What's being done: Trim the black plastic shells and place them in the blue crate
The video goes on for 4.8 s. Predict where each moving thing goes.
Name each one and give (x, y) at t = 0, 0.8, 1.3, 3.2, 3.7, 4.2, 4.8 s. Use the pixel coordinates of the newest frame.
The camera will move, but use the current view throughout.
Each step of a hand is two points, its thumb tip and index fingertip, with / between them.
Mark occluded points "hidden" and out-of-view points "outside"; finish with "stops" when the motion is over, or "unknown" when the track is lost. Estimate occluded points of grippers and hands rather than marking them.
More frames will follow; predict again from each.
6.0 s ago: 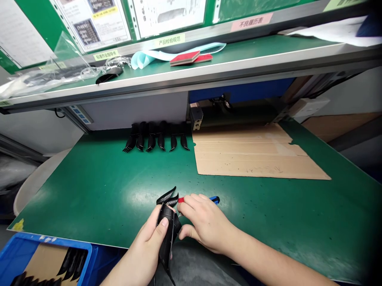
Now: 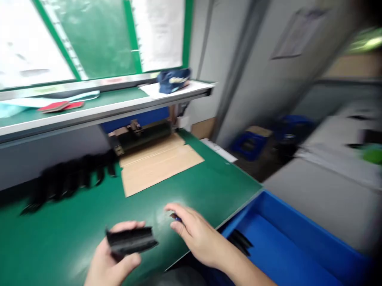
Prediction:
blue utility knife: (176, 218) (180, 189) (181, 193) hidden hidden (110, 246) (112, 226)
large black plastic shell: (131, 240) (144, 222) (147, 219) hidden hidden (72, 254) outside
left hand: (142, 248)/(132, 225) (153, 224)/(142, 214) (155, 221)/(146, 213) unknown
right hand: (171, 228)/(164, 215) (162, 223)/(165, 217) (162, 220)/(168, 220) unknown

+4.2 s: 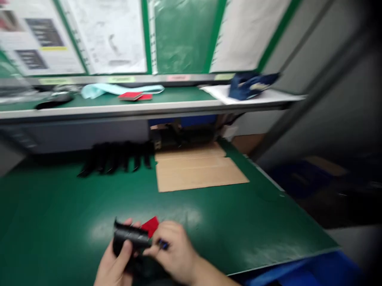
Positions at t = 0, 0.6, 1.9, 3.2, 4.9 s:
blue utility knife: (162, 244) (142, 235) hidden hidden (110, 230)
large black plastic shell: (131, 237) (109, 263) (19, 255) hidden hidden
left hand: (130, 234)/(129, 224) (104, 277)/(105, 245) (1, 265)/(10, 251) outside (107, 197)/(121, 191)
right hand: (140, 253)/(152, 250) (126, 278)/(144, 254) unknown

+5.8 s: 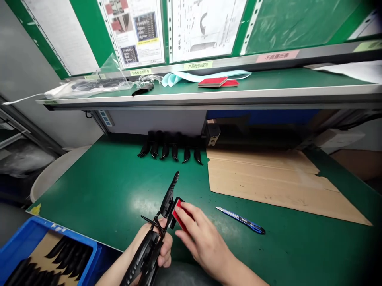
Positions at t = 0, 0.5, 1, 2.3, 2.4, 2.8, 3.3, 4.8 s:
red sanding pad: (180, 214) (180, 228) (186, 202) (192, 224) stops
black plastic sprue with shells: (156, 225) (161, 226) (160, 226) (164, 246) (171, 251) (182, 226) (168, 196) (162, 198)
left hand: (166, 216)/(162, 248) (171, 218)/(171, 245) (171, 218)/(183, 225) (169, 214)/(163, 231) (177, 221)/(165, 238) (184, 205)/(178, 229) (162, 192)/(156, 201) (164, 202)/(162, 205)
right hand: (184, 230)/(177, 209) (189, 238)/(176, 222) (197, 216)/(187, 204) (211, 214)/(201, 211) (201, 213)/(196, 202) (189, 219)/(186, 217) (192, 190)/(193, 186) (178, 221)/(170, 207)

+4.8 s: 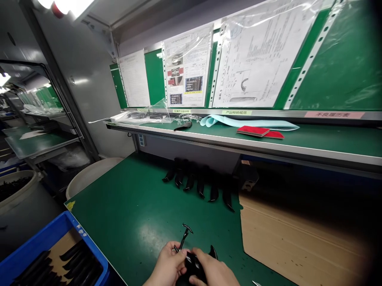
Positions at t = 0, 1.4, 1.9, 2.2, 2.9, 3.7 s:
blue utility knife: (256, 284) (256, 284) outside outside outside outside
large black plastic shell: (194, 269) outside outside outside outside outside
left hand: (186, 245)/(181, 248) (199, 269)/(209, 275) outside outside outside outside

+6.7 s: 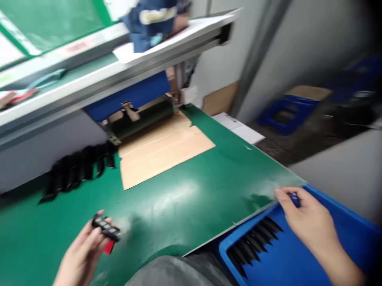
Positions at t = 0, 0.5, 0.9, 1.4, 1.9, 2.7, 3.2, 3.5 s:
blue utility knife: (294, 199) (153, 231) (102, 257) (91, 270) outside (117, 224) (94, 247) (57, 270)
large black plastic shell: hidden (91, 277) outside outside outside (40, 266) (66, 246) outside
small black plastic shell: (85, 239) (85, 239) (85, 239) (85, 239) (85, 239) (85, 239) (78, 233) (38, 274)
right hand: (269, 192)/(269, 194) outside/(127, 262) outside/(84, 283) outside outside (108, 228)/(118, 230) (83, 258)/(90, 248) outside/(64, 269)

